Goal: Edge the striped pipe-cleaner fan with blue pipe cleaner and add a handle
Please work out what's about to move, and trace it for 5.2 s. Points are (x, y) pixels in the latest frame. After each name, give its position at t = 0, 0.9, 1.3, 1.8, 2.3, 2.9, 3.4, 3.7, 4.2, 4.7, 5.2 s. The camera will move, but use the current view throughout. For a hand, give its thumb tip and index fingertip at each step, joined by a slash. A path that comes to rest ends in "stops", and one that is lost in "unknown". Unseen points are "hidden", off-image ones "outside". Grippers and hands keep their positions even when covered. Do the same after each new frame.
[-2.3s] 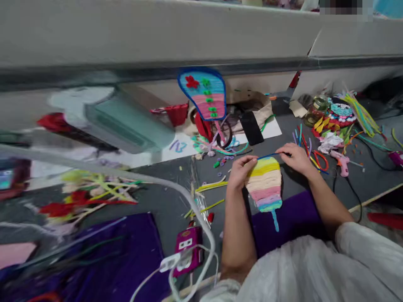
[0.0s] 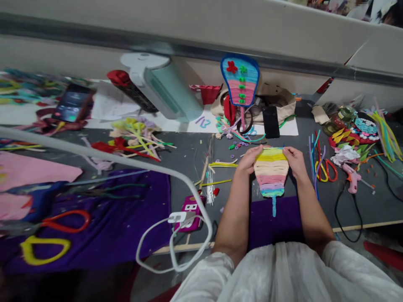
blue pipe cleaner: (282, 148) (284, 150) (292, 175) (297, 184) (301, 137) (296, 147) (294, 145) (290, 146) (283, 150) (308, 163) (295, 154)
left hand: (265, 145)/(271, 148) (267, 148)/(271, 147) (269, 155)/(271, 147) (268, 154)/(269, 147) (270, 151)/(270, 146) (272, 153)/(272, 143) (270, 152)/(271, 148) (269, 151)/(268, 150) (263, 154)/(261, 156) (263, 155)/(262, 154) (261, 152)/(259, 151)
right hand: (283, 149)/(281, 152) (283, 152)/(283, 153) (290, 150)/(288, 150) (288, 163)/(285, 165) (307, 141)/(299, 139) (307, 146)/(297, 147) (301, 145)/(294, 146) (299, 147)/(290, 146) (289, 153)/(281, 150) (272, 154)/(266, 155) (332, 156)/(330, 158)

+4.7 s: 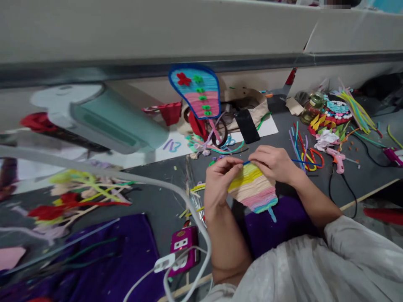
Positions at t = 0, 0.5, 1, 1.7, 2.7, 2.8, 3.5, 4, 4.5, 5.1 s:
pastel striped pipe-cleaner fan: (253, 187) (254, 181) (258, 180) (252, 163) (245, 160) (245, 159) (246, 156) (246, 159) stops
blue pipe cleaner: (291, 160) (278, 154) (279, 153) (270, 133) (254, 126) (254, 127) (243, 131) (252, 126) (252, 128) (250, 128)
pink hot glue gun: (338, 159) (338, 159) (346, 153) (361, 140) (271, 139) (268, 140) (266, 131) (268, 138) (278, 129) (268, 136)
left hand: (244, 165)/(242, 164) (242, 162)/(240, 160) (248, 161)/(246, 159) (237, 149)/(234, 148) (230, 139)/(232, 142) (229, 139)/(232, 142) (233, 134)/(236, 140) (230, 136)/(231, 142) stops
right hand: (252, 161)/(247, 163) (314, 145)/(313, 147) unknown

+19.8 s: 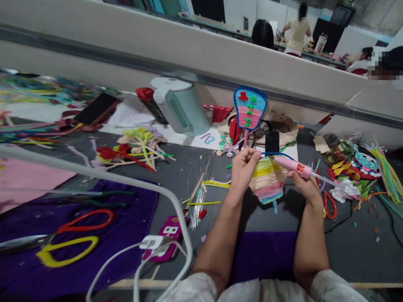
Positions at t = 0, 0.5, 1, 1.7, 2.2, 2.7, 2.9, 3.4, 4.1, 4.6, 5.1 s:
blue pipe cleaner: (283, 154) (283, 155) (283, 154) (282, 154) (280, 153) (276, 154) (278, 153) (278, 154) (282, 156) (283, 157) (296, 161)
pink hot glue gun: (296, 167) (296, 167) (296, 167) (296, 168) (307, 166) (300, 168) (299, 167) (298, 168) (304, 169) (309, 168) (351, 202)
right hand: (284, 173)/(287, 177) (285, 173)/(287, 177) (285, 174)/(287, 178) (285, 174)/(289, 178) (299, 171)/(294, 171) (292, 173)/(294, 181) (292, 173)/(294, 180) (291, 174)/(295, 182) (299, 174)/(299, 181) (306, 174)/(302, 177) (344, 200)/(343, 195)

